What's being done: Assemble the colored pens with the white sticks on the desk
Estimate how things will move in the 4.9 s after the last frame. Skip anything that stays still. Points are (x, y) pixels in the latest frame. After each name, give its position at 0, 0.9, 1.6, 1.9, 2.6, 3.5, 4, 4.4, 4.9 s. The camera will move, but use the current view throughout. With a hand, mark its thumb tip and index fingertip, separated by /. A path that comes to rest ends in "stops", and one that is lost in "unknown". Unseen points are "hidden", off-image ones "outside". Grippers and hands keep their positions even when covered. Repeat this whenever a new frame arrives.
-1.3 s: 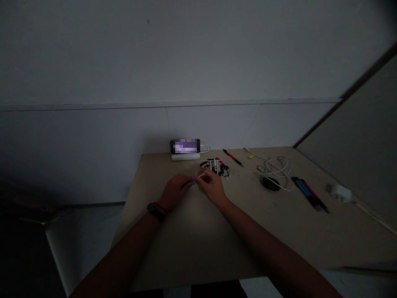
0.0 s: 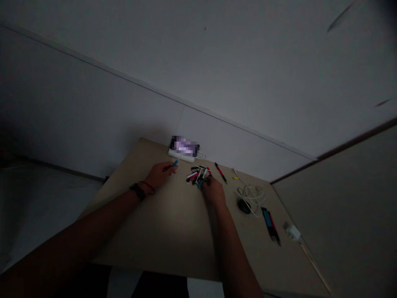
blue pen: (171, 166) (176, 172) (178, 178) (178, 177) (177, 175) (175, 173) (174, 176) (174, 175) (173, 173)
white refill stick: (181, 159) (187, 165) (192, 175) (192, 175) (189, 169) (184, 169) (183, 173) (183, 172) (182, 167)
black pen grip section: hidden hidden hidden hidden (214, 183) (193, 181) (195, 182) (196, 181) (193, 176)
left hand: (177, 168)/(175, 173) (180, 175)/(178, 179) (182, 182)/(183, 182) (181, 180)/(182, 180) (181, 178)/(179, 182) (181, 176)/(179, 177) (184, 181)/(183, 180) (183, 179)/(181, 180) (182, 176)/(179, 177)
right hand: (204, 183)/(203, 182) (223, 172)/(224, 170) (207, 170)/(209, 165) (211, 172)/(211, 168) (210, 187)/(209, 186) (184, 178)/(186, 182) (185, 180)/(185, 183) (187, 178)/(186, 179) (195, 172)/(189, 171)

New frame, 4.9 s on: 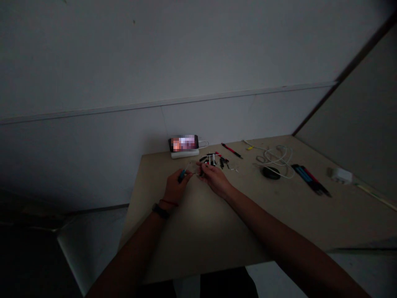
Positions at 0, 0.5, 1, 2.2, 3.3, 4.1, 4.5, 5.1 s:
blue pen: (182, 175) (182, 176) (182, 175) (182, 175) (185, 177) (186, 177) (186, 177) (190, 177)
white refill stick: (188, 166) (188, 167) (186, 166) (186, 165) (197, 170) (198, 171) (198, 171) hidden
right hand: (201, 165)/(197, 165) (202, 166)/(199, 164) (201, 168)/(197, 166) (201, 168)/(196, 167) (209, 158)/(203, 162) (210, 158)/(205, 164) (209, 159)/(205, 165) (198, 168)/(194, 173)

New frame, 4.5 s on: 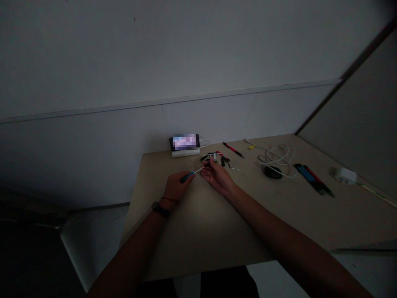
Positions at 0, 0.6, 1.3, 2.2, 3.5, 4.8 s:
black pen grip section: (208, 165) (199, 172) hidden (196, 170) (197, 171) (195, 173)
right hand: (210, 158)/(205, 164) (199, 167)/(195, 172) (198, 170)/(190, 172) (196, 173)/(192, 166) (199, 170)/(198, 168) (196, 174)/(199, 177)

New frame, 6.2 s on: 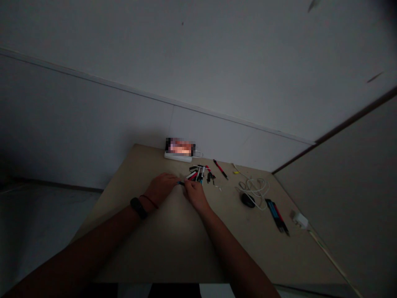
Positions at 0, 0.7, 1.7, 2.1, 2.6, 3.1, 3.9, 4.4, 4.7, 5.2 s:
left hand: (176, 183)/(180, 184) (173, 177)/(176, 175) (177, 180)/(178, 178) (177, 181)/(179, 179) (176, 182)/(179, 180) (176, 182)/(179, 180) (180, 182)/(183, 180) stops
right hand: (185, 177)/(187, 192) (214, 168)/(213, 176) (198, 184)/(197, 184) (198, 180)/(197, 181) (191, 178)/(191, 181) (189, 179)/(190, 183) (189, 179)/(188, 179) (191, 178)/(192, 188) (190, 179)/(191, 184) (190, 178)/(192, 190)

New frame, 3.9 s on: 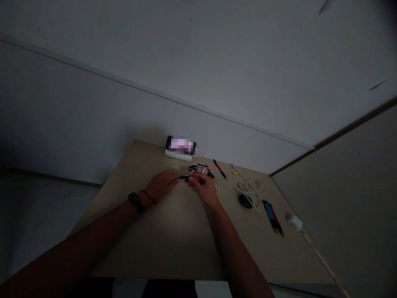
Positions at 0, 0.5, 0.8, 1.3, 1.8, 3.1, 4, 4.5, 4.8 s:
blue pen: (179, 178) (180, 180) (180, 179) (180, 180) (179, 179) (179, 179) (183, 170) stops
black pen grip section: (184, 177) (186, 180) (185, 178) (185, 180) (184, 179) (184, 179) (194, 173) stops
left hand: (180, 181)/(183, 178) (180, 183)/(183, 181) (180, 182)/(183, 179) (180, 183)/(184, 180) (179, 182)/(181, 180) (178, 180)/(181, 178) (173, 170)/(172, 164) (174, 170)/(174, 160) (177, 172)/(174, 156)
right hand: (189, 178)/(188, 178) (191, 177)/(192, 187) (190, 178)/(190, 183) (190, 177)/(192, 189) stops

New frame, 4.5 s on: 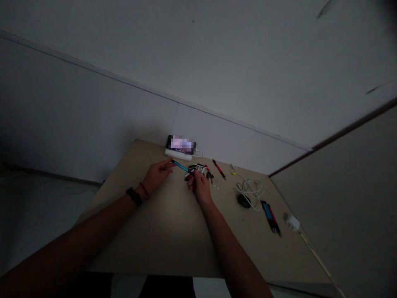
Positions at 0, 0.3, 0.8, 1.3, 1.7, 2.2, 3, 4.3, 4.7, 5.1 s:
blue pen: (182, 167) (184, 166) (199, 164) (226, 166) stops
black pen grip section: (192, 173) (192, 173) (208, 167) (231, 172) (229, 173) stops
left hand: (174, 169)/(174, 160) (176, 171)/(174, 155) (173, 172)/(173, 156) (175, 177)/(179, 176) (175, 177)/(179, 177) (173, 176)/(177, 175) (160, 205)/(165, 202) (179, 182)/(183, 176) (183, 175)/(186, 171) (188, 172)/(187, 171)
right hand: (196, 171)/(192, 181) (197, 171)/(192, 180) (211, 168)/(211, 170) (231, 173)/(231, 173) (230, 175)/(230, 173) (228, 178)/(227, 177) (214, 199)/(212, 196) (203, 195)/(203, 190) (203, 195)/(203, 191) (200, 185)/(198, 183)

